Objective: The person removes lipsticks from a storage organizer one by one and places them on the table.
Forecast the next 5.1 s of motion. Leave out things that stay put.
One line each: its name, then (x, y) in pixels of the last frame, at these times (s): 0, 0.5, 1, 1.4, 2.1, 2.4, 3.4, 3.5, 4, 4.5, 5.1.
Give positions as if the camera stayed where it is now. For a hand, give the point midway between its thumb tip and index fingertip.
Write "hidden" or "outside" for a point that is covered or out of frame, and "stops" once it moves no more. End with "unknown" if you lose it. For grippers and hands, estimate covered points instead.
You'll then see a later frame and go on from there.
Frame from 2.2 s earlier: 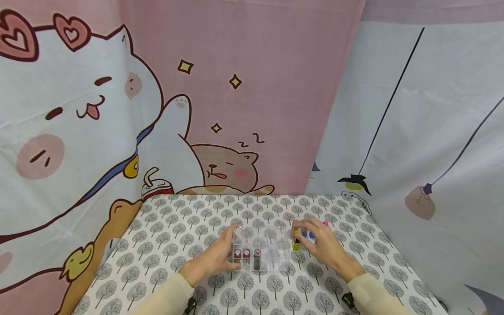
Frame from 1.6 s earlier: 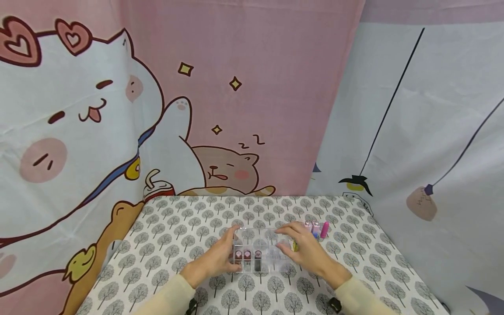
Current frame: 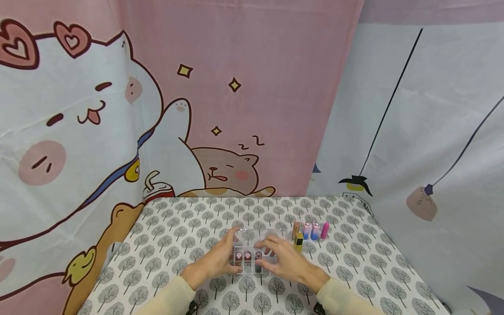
black lipstick: (258, 262) (258, 262) (258, 262) (259, 261) (258, 261) (260, 256) (271, 244) (273, 242) (283, 236) (292, 232) (301, 230)
right hand: (261, 256) (260, 258) (260, 258) (261, 258) (262, 254) (263, 250) (278, 238) (280, 237) (290, 231) (301, 227) (311, 224)

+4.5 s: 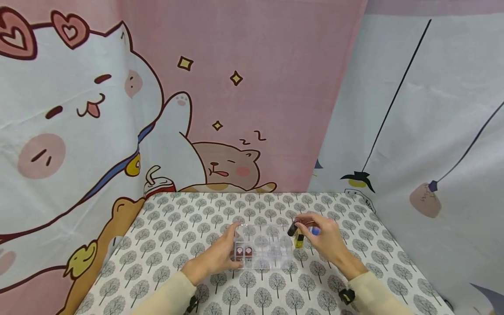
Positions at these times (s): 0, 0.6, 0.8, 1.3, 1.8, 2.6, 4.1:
black lipstick: (293, 228) (302, 226) (305, 225) (313, 223) (313, 228) (311, 236) (311, 241)
right hand: (303, 223) (313, 220) (315, 219) (322, 217) (321, 222) (319, 230) (319, 231)

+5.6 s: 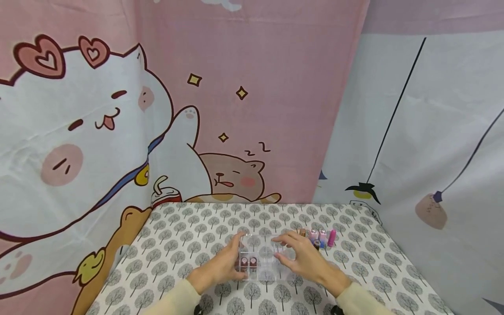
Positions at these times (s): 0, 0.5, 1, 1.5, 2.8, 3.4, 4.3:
red lipstick with clear cap: (253, 263) (253, 263) (253, 263) (253, 263) (254, 262) (256, 259) (269, 252)
right hand: (279, 249) (267, 254) (259, 260) (257, 265) (257, 261) (259, 257) (272, 250)

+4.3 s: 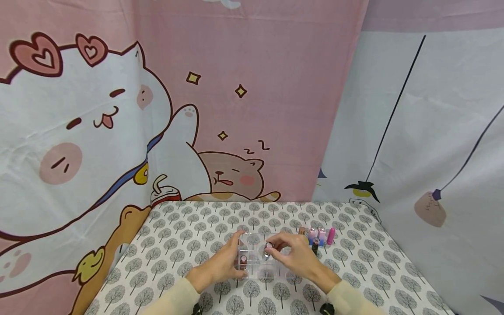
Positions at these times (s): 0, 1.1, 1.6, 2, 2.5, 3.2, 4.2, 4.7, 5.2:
red lipstick with clear cap: (269, 250) (291, 238) (300, 233) (308, 231) (318, 229) (330, 233) (327, 243) stops
right hand: (272, 249) (296, 236) (306, 231) (315, 228) (325, 227) (335, 229) (334, 238) (332, 242) (332, 243)

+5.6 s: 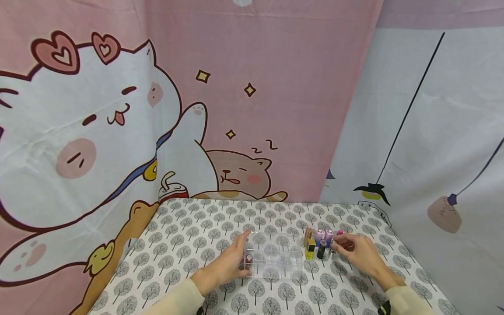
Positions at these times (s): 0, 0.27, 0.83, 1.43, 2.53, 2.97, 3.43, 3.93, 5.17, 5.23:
right hand: (338, 245) (340, 242) (341, 233) (328, 232) (298, 239) (284, 243) (273, 248) (261, 257) (252, 260) (252, 260)

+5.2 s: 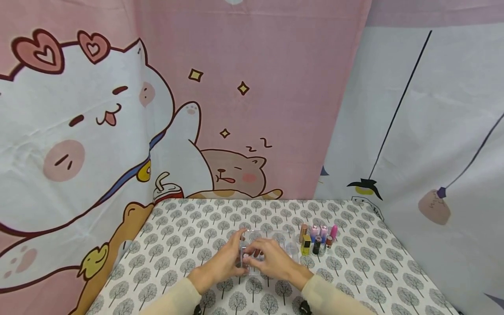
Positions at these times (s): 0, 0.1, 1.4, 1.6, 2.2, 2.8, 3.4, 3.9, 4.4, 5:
red lipstick with clear cap: (246, 260) (246, 260) (250, 252) (255, 248) (271, 240) (295, 232) (314, 225) (326, 223) (336, 224) (342, 230)
right hand: (249, 258) (249, 258) (254, 250) (258, 245) (275, 237) (300, 230) (321, 222) (334, 219) (344, 219) (349, 222)

